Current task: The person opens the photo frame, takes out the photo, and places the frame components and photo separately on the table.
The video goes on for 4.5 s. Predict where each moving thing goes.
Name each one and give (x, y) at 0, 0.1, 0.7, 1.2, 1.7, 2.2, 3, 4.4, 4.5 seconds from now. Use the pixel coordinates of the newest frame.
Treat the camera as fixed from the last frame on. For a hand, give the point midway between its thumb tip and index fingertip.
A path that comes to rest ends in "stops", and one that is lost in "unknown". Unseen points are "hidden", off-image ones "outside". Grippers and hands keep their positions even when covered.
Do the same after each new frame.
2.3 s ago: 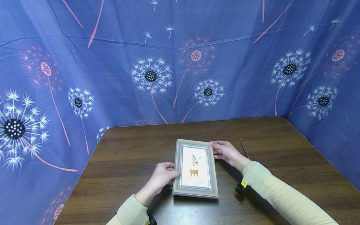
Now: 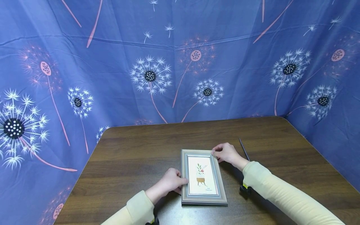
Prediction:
left hand: (190, 185) (189, 185) (187, 182) (186, 183) (185, 173) (185, 168) (188, 171) (187, 168) (187, 167)
right hand: (216, 154) (216, 154) (216, 154) (216, 154) (218, 156) (220, 164) (220, 167) (222, 163) (222, 162)

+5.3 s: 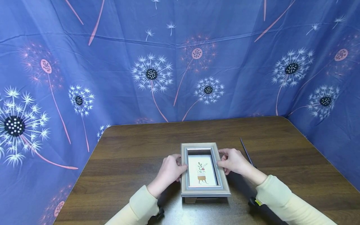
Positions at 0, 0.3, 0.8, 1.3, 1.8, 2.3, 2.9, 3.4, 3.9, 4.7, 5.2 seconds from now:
gray rectangular picture frame: (203, 169) (200, 166) (191, 159) (178, 154) (169, 153) (163, 153) (160, 152) stops
left hand: (186, 161) (184, 159) (177, 155) (164, 149) (157, 148) (152, 148) (148, 147) (147, 148) (150, 145) (179, 156) (189, 170)
right hand: (222, 159) (220, 155) (211, 149) (198, 144) (188, 143) (181, 143) (177, 143) (176, 145) (182, 144) (209, 155) (217, 167)

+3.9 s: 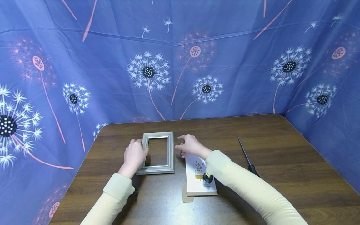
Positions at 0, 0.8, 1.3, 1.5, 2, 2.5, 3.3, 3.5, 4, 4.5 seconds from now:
white photo with plant illustration: (199, 174) (199, 174) (199, 174) (199, 174) (202, 173) (203, 173) (203, 171) stops
left hand: (147, 145) (176, 155) (187, 170) (187, 176) (189, 178) (189, 179) (192, 171) (192, 171) (192, 170) (194, 169)
right hand: (180, 143) (207, 154) (216, 166) (217, 170) (216, 174) (215, 174) (215, 174) (216, 174) stops

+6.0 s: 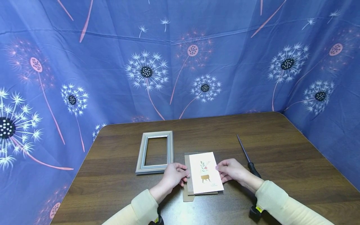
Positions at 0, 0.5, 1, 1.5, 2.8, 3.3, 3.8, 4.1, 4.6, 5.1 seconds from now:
white photo with plant illustration: (205, 173) (211, 174) (220, 171) (225, 170) (220, 160) (211, 155) (202, 147) (198, 144) (196, 143) (196, 146)
left hand: (192, 173) (192, 173) (192, 174) (191, 174) (193, 167) (197, 153) (191, 145) (189, 143) (187, 142) (187, 145)
right hand: (219, 171) (225, 172) (234, 170) (241, 168) (235, 157) (226, 152) (218, 146) (214, 143) (210, 143) (210, 145)

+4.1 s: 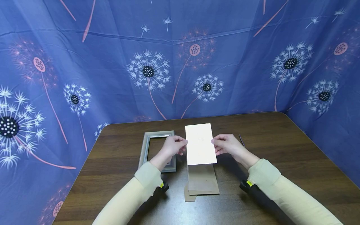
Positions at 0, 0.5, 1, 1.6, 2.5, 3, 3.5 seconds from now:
left hand: (191, 143) (189, 142) (189, 145) (187, 148) stops

